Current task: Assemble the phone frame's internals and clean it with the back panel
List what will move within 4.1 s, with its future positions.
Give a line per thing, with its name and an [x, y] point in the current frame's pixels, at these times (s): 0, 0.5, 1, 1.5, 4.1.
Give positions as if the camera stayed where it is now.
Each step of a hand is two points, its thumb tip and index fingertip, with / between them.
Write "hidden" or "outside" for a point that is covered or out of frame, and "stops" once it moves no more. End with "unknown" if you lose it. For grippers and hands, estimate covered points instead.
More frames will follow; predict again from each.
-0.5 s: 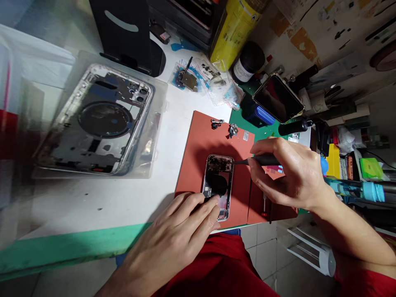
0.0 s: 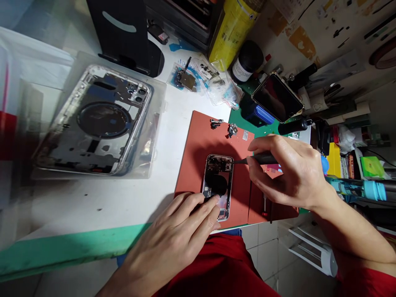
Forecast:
dark gray screwdriver: [261, 158] [262, 162] [263, 161] [263, 162] [308, 191]
left hand: [211, 219]/[221, 205] [212, 219]/[221, 206] [212, 220]/[220, 205] [211, 219]/[221, 205] [192, 225]/[199, 215]
right hand: [250, 159]/[250, 159] [251, 161]/[249, 162] [250, 162]/[250, 162] [249, 160]/[253, 166] [259, 198]/[252, 198]

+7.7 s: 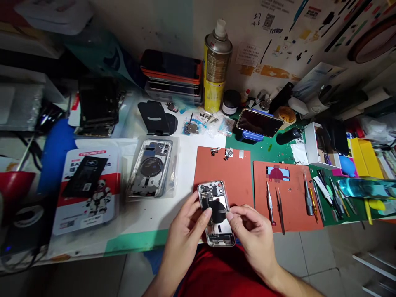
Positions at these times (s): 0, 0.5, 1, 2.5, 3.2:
white phone frame with exposed internals: [217, 214] [208, 234] [207, 231] [216, 237] [213, 231]
left hand: [211, 209]/[204, 191] [201, 216]/[216, 210] [198, 216]/[224, 209] [212, 223]/[232, 216] [205, 214]/[215, 192]
right hand: [227, 215]/[223, 216] [219, 200]/[211, 190] [230, 234]/[217, 235] [236, 202]/[229, 198] [236, 226]/[227, 229]

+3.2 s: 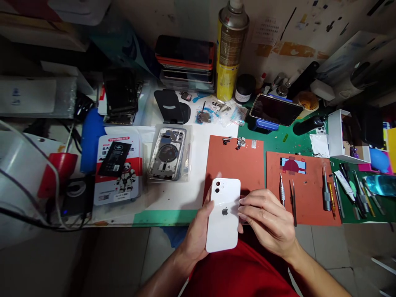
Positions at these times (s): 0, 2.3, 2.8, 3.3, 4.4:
white phone frame with exposed internals: [223, 214] hidden hidden [208, 192] [210, 196]
right hand: [246, 212]/[238, 213] outside/[385, 231] unknown

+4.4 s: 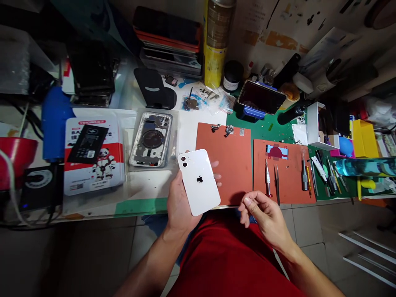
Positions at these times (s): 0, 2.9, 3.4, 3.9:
white phone frame with exposed internals: [199, 181] [309, 145] [322, 132] [324, 135]
right hand: [249, 199]/[246, 211] [302, 163]/[320, 146] [320, 144]/[328, 136] [275, 155]/[284, 149]

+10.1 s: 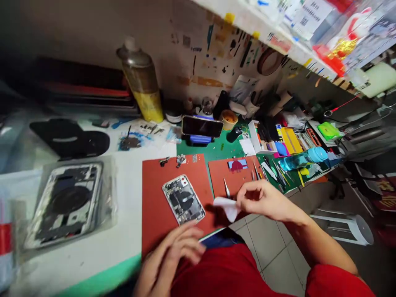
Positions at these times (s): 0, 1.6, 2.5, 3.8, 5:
metal tweezers: [256, 172] [256, 172] [252, 181] [213, 244] [209, 244]
small white cleaning cloth: [226, 207] [224, 234] hidden [191, 272] [183, 273]
right hand: [240, 204]/[241, 203] [230, 234]/[214, 214] [256, 187]/[257, 191] [221, 245]/[213, 245] [215, 244]/[204, 246]

